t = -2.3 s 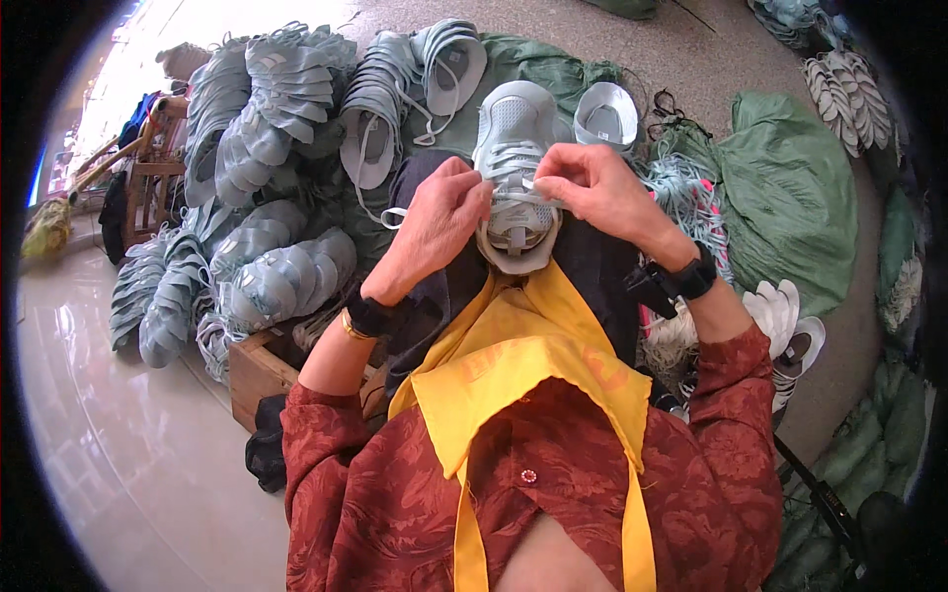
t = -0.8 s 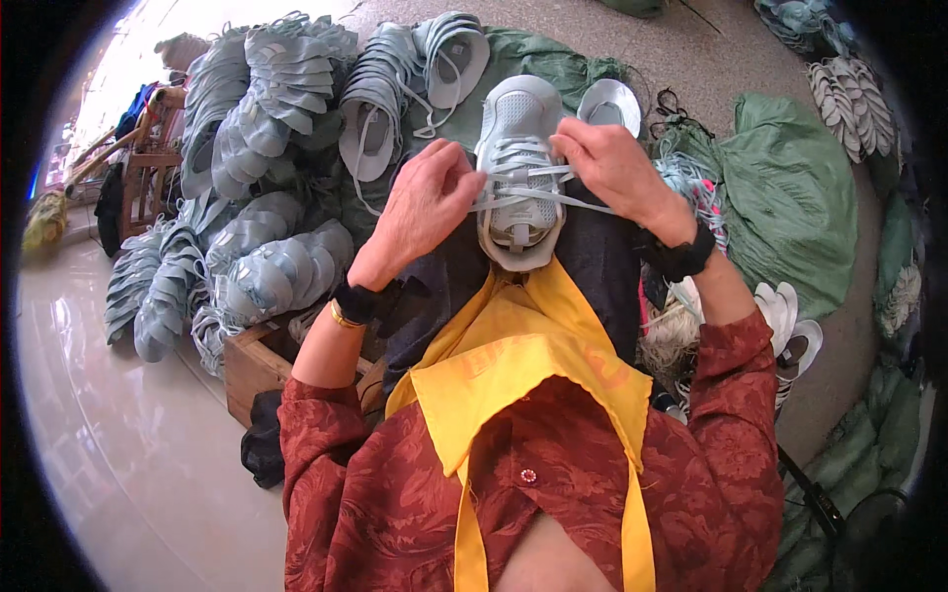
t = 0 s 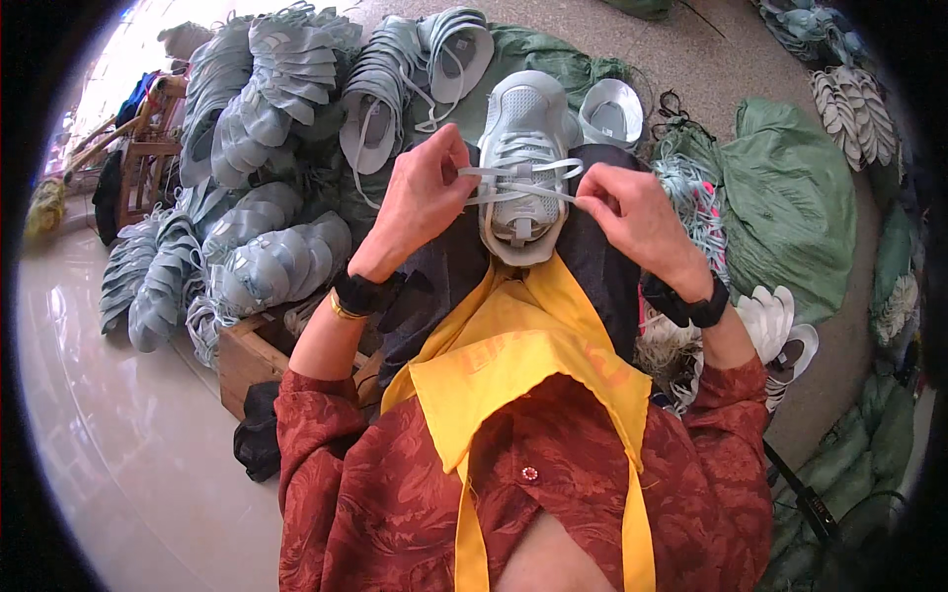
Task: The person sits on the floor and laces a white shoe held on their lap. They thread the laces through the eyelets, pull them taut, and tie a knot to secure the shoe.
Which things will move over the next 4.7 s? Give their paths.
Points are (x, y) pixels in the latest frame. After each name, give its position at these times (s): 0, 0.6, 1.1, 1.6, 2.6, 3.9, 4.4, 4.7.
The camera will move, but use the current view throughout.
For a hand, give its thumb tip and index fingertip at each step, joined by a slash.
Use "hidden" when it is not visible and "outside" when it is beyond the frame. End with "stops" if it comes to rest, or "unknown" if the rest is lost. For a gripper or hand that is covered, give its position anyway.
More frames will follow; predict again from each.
left hand: (470, 172)/(456, 165) (478, 186)/(454, 170) (446, 207)/(440, 205) (347, 221)/(341, 218) (340, 184)/(332, 181) (473, 200)/(466, 205) (473, 196)/(466, 201) (471, 186)/(464, 192)
right hand: (584, 198)/(590, 194) (587, 200)/(586, 198) (621, 203)/(624, 192) (681, 221)/(679, 213) (664, 204)/(667, 213) (575, 186)/(579, 181) stops

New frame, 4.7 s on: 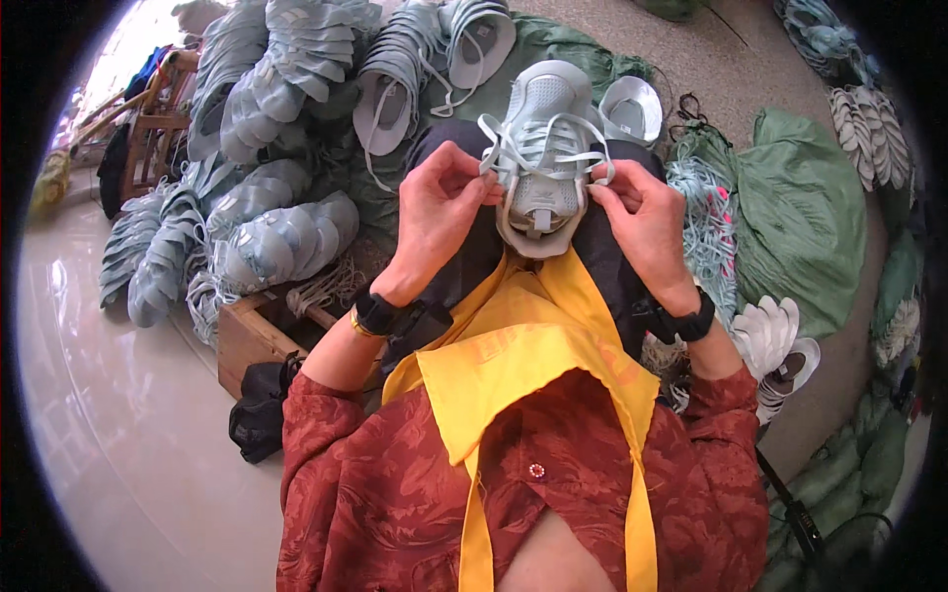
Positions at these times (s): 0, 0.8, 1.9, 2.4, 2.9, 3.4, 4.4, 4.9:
left hand: (489, 173)/(481, 178) (488, 180)/(484, 178) (488, 178)/(481, 172) (492, 177)/(483, 173) (491, 182)/(478, 174) (490, 183)/(481, 176) (480, 166)/(463, 164) (486, 178)/(470, 176)
right hand: (597, 186)/(599, 171) (608, 193)/(622, 186) (588, 197)/(580, 186) (577, 198)/(575, 192) (543, 217)/(542, 207) (523, 188)/(527, 184) (582, 228)/(590, 229) (580, 242)/(586, 238)

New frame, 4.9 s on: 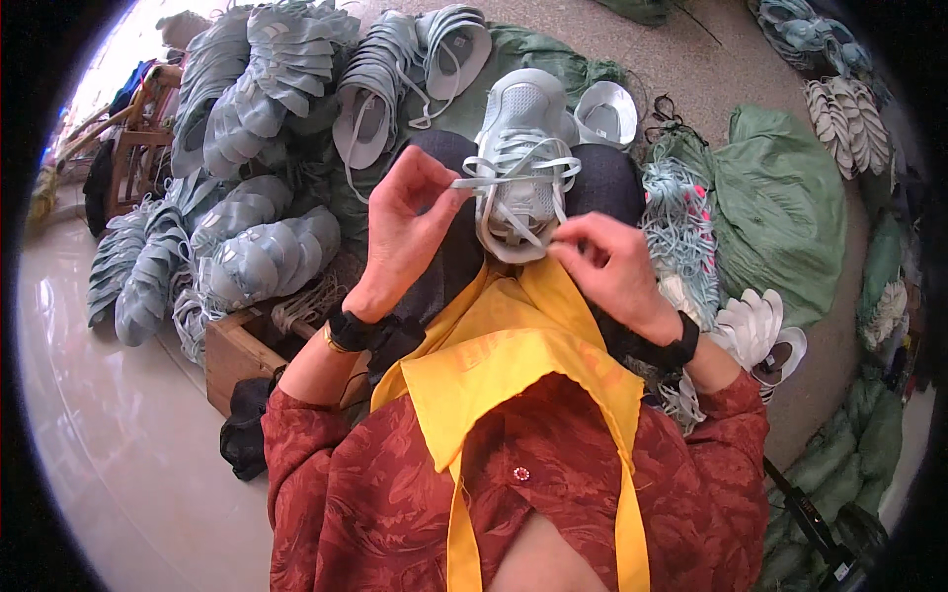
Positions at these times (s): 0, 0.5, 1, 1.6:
left hand: (464, 186)/(449, 185) (465, 195)/(446, 197) (458, 192)/(443, 195) (464, 202)/(444, 206)
right hand: (560, 245)/(565, 241) (574, 177)/(578, 159) (571, 179)/(570, 185) (582, 185)/(583, 175)

